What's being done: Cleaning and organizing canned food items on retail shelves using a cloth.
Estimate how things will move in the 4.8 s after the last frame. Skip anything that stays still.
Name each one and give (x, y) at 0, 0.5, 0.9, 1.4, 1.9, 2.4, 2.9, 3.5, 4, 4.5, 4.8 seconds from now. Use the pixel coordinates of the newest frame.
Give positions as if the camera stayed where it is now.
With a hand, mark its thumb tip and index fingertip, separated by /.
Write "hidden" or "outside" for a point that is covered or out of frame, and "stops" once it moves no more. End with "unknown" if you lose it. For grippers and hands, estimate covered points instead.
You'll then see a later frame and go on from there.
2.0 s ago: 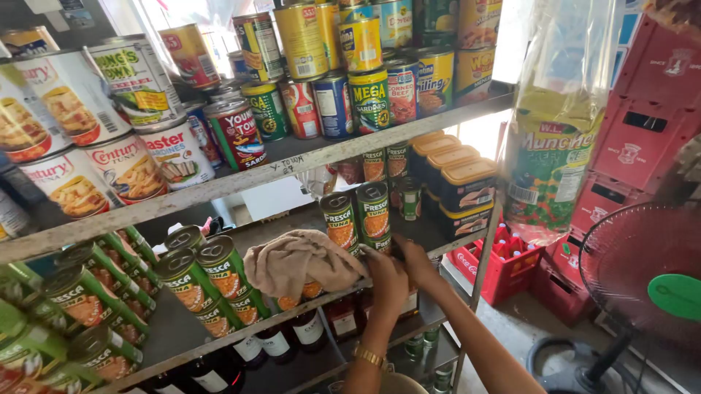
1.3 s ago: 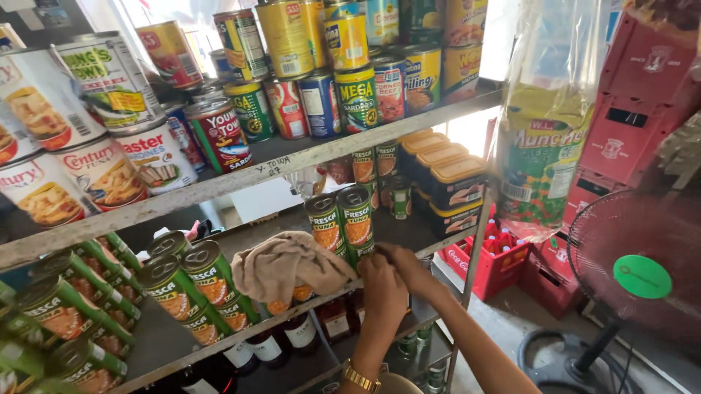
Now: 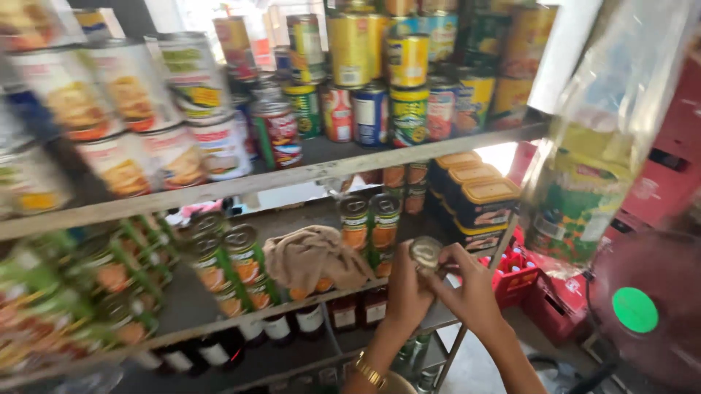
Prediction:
beige cloth: (312, 258) (300, 256) (256, 376) (273, 389) outside outside outside outside outside outside (282, 367)
green Fresca tuna can: (425, 258) (260, 359) hidden hidden hidden hidden outside hidden hidden hidden outside
left hand: (440, 272)/(423, 244) (294, 359)/(270, 329) outside/(163, 386) outside outside outside outside outside outside outside outside
right hand: (430, 270)/(443, 257) (288, 273)/(281, 257) outside outside outside outside outside/(244, 389) outside outside outside outside

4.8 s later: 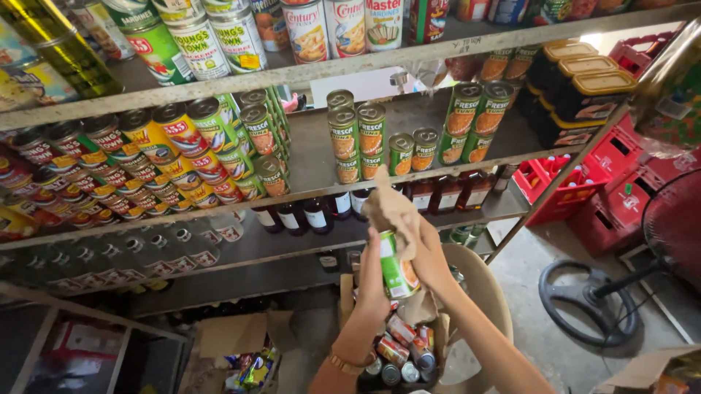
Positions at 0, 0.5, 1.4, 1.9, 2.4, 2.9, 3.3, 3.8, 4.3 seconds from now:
beige cloth: (394, 219) (394, 224) (414, 261) (418, 237) (422, 234) (408, 233) (420, 236) (429, 238) (420, 237)
green Fresca tuna can: (394, 266) (392, 264) (388, 245) (404, 260) (410, 258) (389, 236) (391, 241) (411, 256) (408, 264)
left hand: (370, 234)/(392, 227) (363, 228)/(383, 220) (364, 217)/(382, 223) (405, 237)/(405, 231) (389, 229)/(401, 235) (386, 226)/(397, 226) (379, 221)/(391, 219) (390, 231)/(405, 234) (394, 238)/(410, 241)
right hand: (402, 225)/(392, 217) (398, 227)/(398, 208) (417, 237)/(409, 227) (422, 218)/(410, 215) (424, 212)/(414, 203) (396, 242)/(416, 203) (421, 224)/(416, 205) (429, 228)/(417, 214) (425, 227)/(419, 216)

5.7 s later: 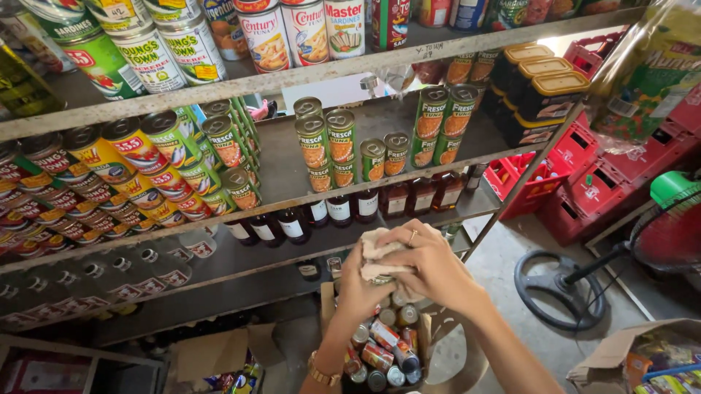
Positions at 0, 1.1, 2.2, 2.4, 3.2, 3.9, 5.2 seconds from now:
beige cloth: (383, 257) (368, 233) (379, 255) (392, 244) (395, 154) (395, 154) (373, 143)
green Fresca tuna can: (379, 278) hidden (356, 236) (362, 214) (344, 206) (229, 166) (225, 158)
left hand: (403, 278)/(380, 240) (351, 242)/(365, 238) (343, 222)/(366, 217) (363, 207)/(383, 203) (346, 193)/(339, 186) (216, 202)/(222, 197) (378, 166)/(374, 160)
right hand: (394, 272)/(372, 262) (370, 250)/(374, 211) (392, 263)/(389, 224) (400, 247)/(409, 211) (377, 188)/(375, 170) (224, 189)/(234, 162) (389, 139)/(390, 117)

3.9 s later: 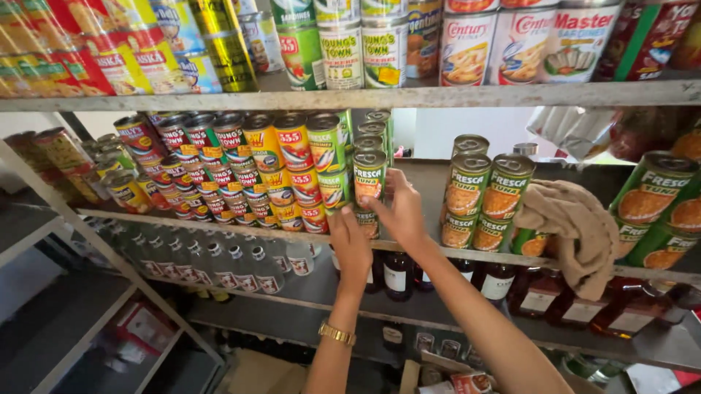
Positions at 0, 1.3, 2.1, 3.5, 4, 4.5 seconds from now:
beige cloth: (570, 227) (542, 202) (579, 268) (670, 269) (605, 311) (547, 375)
green Fresca tuna can: (653, 189) (653, 189) (653, 189) (680, 171) (610, 252) (524, 350)
left hand: (347, 209)/(353, 207) (570, 227)/(566, 217) (663, 271)/(653, 222) outside outside (618, 379)/(583, 330)
right hand: (361, 197)/(380, 172) (609, 191)/(624, 160) outside outside outside outside/(617, 374)

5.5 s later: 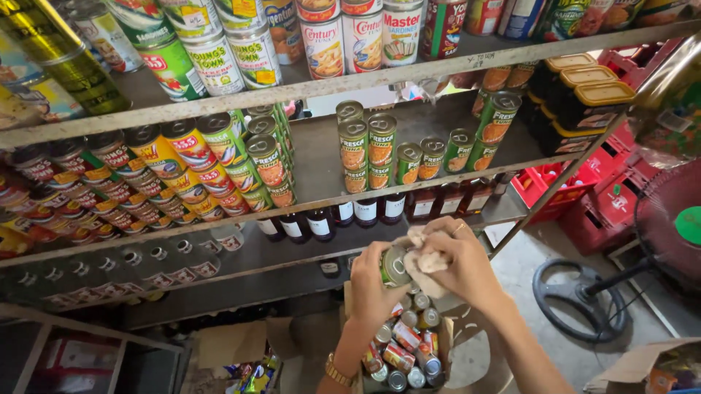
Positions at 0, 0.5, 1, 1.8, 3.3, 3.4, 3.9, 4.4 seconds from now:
beige cloth: (425, 263) (423, 266) (450, 259) (440, 274) (423, 233) (419, 241) (428, 250) (433, 244)
green Fresca tuna can: (395, 267) (398, 270) (415, 261) (399, 259) (418, 250) (405, 243) (414, 245) (422, 255)
left hand: (411, 284)/(392, 249) (423, 281)/(399, 249) (429, 261)/(405, 244) (370, 241)/(390, 236) (373, 229)/(393, 221) (362, 224)/(381, 213) (383, 222)/(400, 220) (409, 231)/(415, 226)
right hand: (420, 264)/(426, 252) (418, 273)/(421, 257) (449, 257)/(453, 245) (438, 274)/(443, 242) (428, 227)/(416, 211) (429, 246)/(420, 222) (427, 228)/(418, 209) (438, 225)/(430, 210)

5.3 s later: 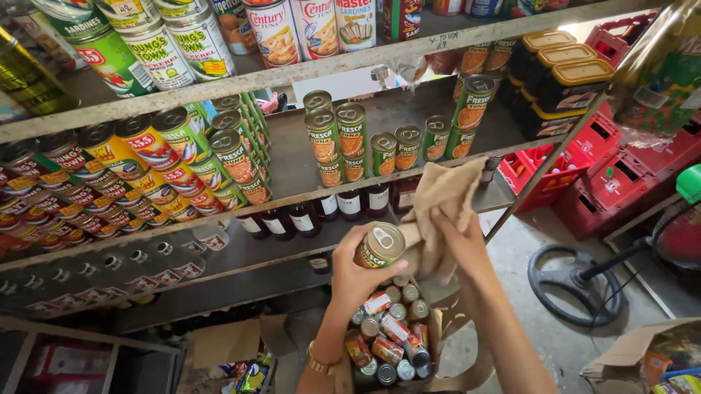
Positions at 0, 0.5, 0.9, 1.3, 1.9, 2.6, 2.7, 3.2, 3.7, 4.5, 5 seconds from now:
beige cloth: (444, 208) (394, 258) (390, 253) (415, 254) (407, 229) (416, 147) (425, 144) stops
green Fresca tuna can: (379, 247) (372, 263) (366, 264) (380, 254) (390, 228) (395, 184) (380, 184) (294, 192) (279, 183) (275, 164) (272, 151)
left hand: (404, 262)/(383, 228) (401, 272)/(383, 235) (401, 266)/(387, 239) (405, 263)/(383, 229) (414, 228)/(396, 209) (399, 180)/(384, 167) (389, 182)/(371, 170) (302, 206)/(288, 197) (284, 202)/(279, 190) (287, 179)/(285, 177) (282, 167)/(280, 159)
right hand: (433, 214)/(429, 204) (404, 247)/(397, 234) (395, 264)/(392, 254) (413, 245)/(406, 229) (413, 235)/(416, 204) (418, 141)/(417, 123) (414, 166)/(408, 157) (298, 207)/(299, 178) (286, 196)/(291, 177) (286, 177)/(290, 166) (286, 168)/(286, 157)

